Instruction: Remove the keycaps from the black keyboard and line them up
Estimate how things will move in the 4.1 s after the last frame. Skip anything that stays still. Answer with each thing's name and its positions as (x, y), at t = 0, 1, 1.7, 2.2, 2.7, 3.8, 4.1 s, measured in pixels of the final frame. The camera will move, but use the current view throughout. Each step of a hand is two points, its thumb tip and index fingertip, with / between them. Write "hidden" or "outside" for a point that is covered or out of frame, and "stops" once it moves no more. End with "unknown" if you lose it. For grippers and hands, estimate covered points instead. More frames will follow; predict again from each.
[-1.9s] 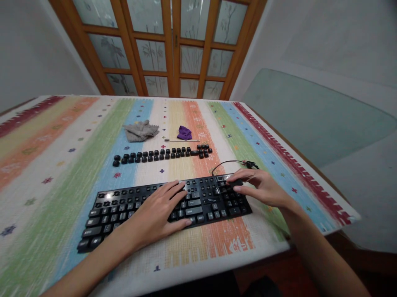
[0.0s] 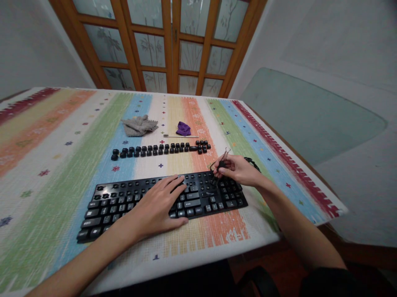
wire keycap puller with black handle: (222, 163) (228, 156) (228, 164) (227, 168) (229, 169) (249, 159) (253, 157)
black keycap: (215, 175) (212, 166) (213, 165) (214, 173) (217, 172) (207, 166) (212, 156)
left hand: (184, 219)/(187, 189) (216, 173)/(216, 166) (216, 172)/(211, 162) (217, 183)/(213, 170) (221, 181)/(215, 174) (205, 168)/(209, 170) (209, 161)/(212, 161)
right hand: (215, 172)/(217, 169) (224, 157)/(222, 155) (221, 168)/(223, 161) (221, 174)/(222, 167) (226, 176)/(225, 168) (245, 166)/(245, 158) (248, 164)/(249, 156)

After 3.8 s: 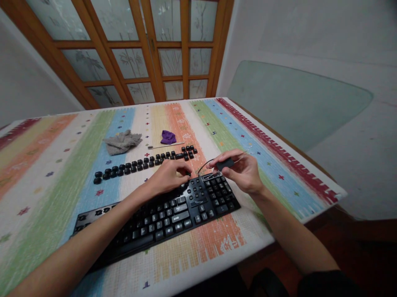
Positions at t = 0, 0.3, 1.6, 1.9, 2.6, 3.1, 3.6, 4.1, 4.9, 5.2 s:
wire keycap puller with black handle: (225, 164) (228, 161) (225, 162) (226, 161) (219, 160) (184, 186) (100, 212) (68, 217) (66, 231) (69, 224)
black keycap: (188, 176) (193, 164) (195, 153) (195, 153) (192, 156) hidden hidden hidden hidden hidden
left hand: (189, 177)/(194, 178) (193, 169)/(197, 167) (194, 156)/(198, 155) (195, 156)/(197, 155) (151, 157)/(158, 163) (91, 195)/(99, 192) (84, 208)/(90, 215) (80, 217)/(84, 222) (75, 223)/(89, 218) (76, 222)/(81, 224)
right hand: (221, 172)/(220, 163) (224, 170)/(224, 160) (222, 170)/(221, 161) (221, 169)/(220, 160) (214, 166)/(214, 160) (180, 194)/(179, 186) (92, 228)/(88, 222) (65, 231)/(62, 226) (64, 244)/(56, 251) (64, 240)/(62, 239)

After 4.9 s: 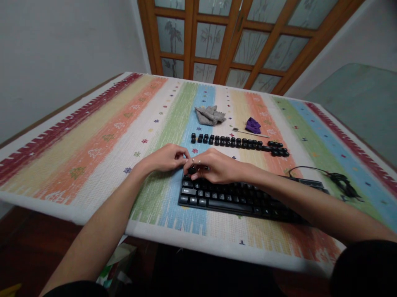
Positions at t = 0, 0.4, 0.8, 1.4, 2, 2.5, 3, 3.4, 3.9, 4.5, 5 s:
wire keycap puller with black handle: (194, 167) (194, 163) (198, 162) (203, 154) (206, 167) (205, 171) (195, 167) (196, 157) (200, 142) (214, 131) (215, 125)
black keycap: hidden hidden hidden hidden hidden hidden hidden hidden (187, 174) (193, 146) (193, 145)
left hand: (184, 164)/(188, 166) (184, 164)/(185, 167) (189, 162)/(187, 166) (189, 163)/(189, 165) (190, 164)/(187, 167) (190, 163)/(187, 167) (188, 163)/(185, 166) (188, 164)/(185, 167) (188, 160)/(188, 162) (198, 152)/(191, 144) (198, 155)/(193, 143)
right hand: (191, 176)/(187, 178) (190, 173)/(187, 172) (195, 170)/(191, 172) (191, 174)/(196, 166) (193, 178)/(195, 174) (192, 179)/(195, 173) (183, 178)/(187, 175) (184, 170)/(189, 168) (186, 153)/(194, 152) (200, 129)/(206, 135) (201, 126)/(205, 130)

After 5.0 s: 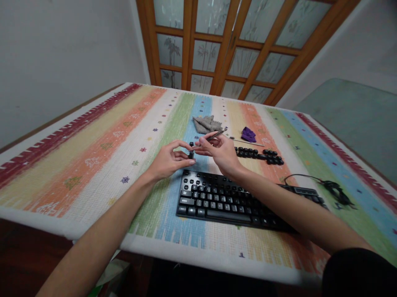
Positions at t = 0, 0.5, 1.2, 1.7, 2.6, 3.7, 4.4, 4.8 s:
wire keycap puller with black handle: (212, 136) (226, 135) (235, 143) (222, 155) (209, 175) (200, 182) (202, 160) (217, 146)
black keycap: hidden hidden hidden hidden hidden hidden (196, 187) (199, 164)
left hand: (196, 164)/(191, 152) (193, 159)/(192, 145) (192, 159)/(189, 153) (192, 158)/(189, 152) (192, 157)/(189, 152) (190, 158)/(187, 152) (189, 152)/(188, 153) (200, 174)/(200, 157)
right hand: (199, 137)/(203, 140) (211, 137)/(215, 139) (221, 148)/(223, 147) (209, 167)/(211, 164) (198, 188)/(199, 184) (190, 189)/(193, 188) (191, 168)/(196, 169) (204, 145)/(208, 152)

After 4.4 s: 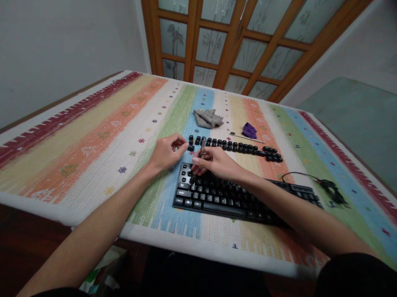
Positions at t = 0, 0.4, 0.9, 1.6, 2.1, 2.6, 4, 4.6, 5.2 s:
wire keycap puller with black handle: (201, 153) (216, 140) (228, 133) (253, 133) (249, 139) (223, 162) (210, 173) (206, 162) (224, 143)
black keycap: (193, 180) (198, 157) (201, 151) (194, 147) (192, 147) (191, 149) hidden hidden hidden
black keycap: hidden hidden hidden hidden hidden hidden hidden (199, 182) (204, 163)
left hand: (188, 145)/(186, 146) (198, 167)/(199, 150) (209, 158)/(202, 150) (197, 145)/(195, 139) (203, 151)/(204, 147) (200, 151)/(199, 149) (197, 141)/(196, 143) (195, 140)/(198, 136) (198, 145)/(199, 144)
right hand: (189, 161)/(194, 162) (203, 137)/(207, 146) (213, 136)/(215, 139) (237, 133)/(238, 137) (235, 144)/(235, 145) (211, 170)/(210, 170) (199, 182)/(200, 179) (197, 173)/(198, 172) (211, 149)/(212, 152)

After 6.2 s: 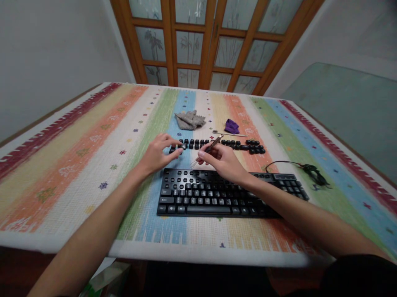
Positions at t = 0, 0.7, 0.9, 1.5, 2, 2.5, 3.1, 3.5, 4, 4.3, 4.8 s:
wire keycap puller with black handle: (212, 145) (203, 170) (201, 175) (195, 177) (194, 162) (211, 139) (216, 142) (216, 143) (215, 169) (212, 175) (198, 174)
black keycap: hidden hidden hidden hidden (187, 185) (192, 160) (191, 154) (186, 144) (191, 151) stops
left hand: (181, 150)/(181, 146) (184, 155)/(184, 153) (184, 155)/(184, 153) (184, 153)/(185, 150) (180, 150)/(181, 148) (193, 167)/(193, 157) (194, 158)/(193, 153) (188, 148)/(187, 141) (192, 154)/(193, 152) stops
right hand: (198, 153)/(200, 155) (192, 182)/(193, 178) (191, 187)/(192, 181) (185, 188)/(188, 184) (185, 170)/(190, 173) (199, 143)/(203, 149) (202, 143)/(202, 148) (202, 148)/(204, 149) (204, 179)/(203, 177) (201, 183)/(201, 181) (191, 185)/(194, 181)

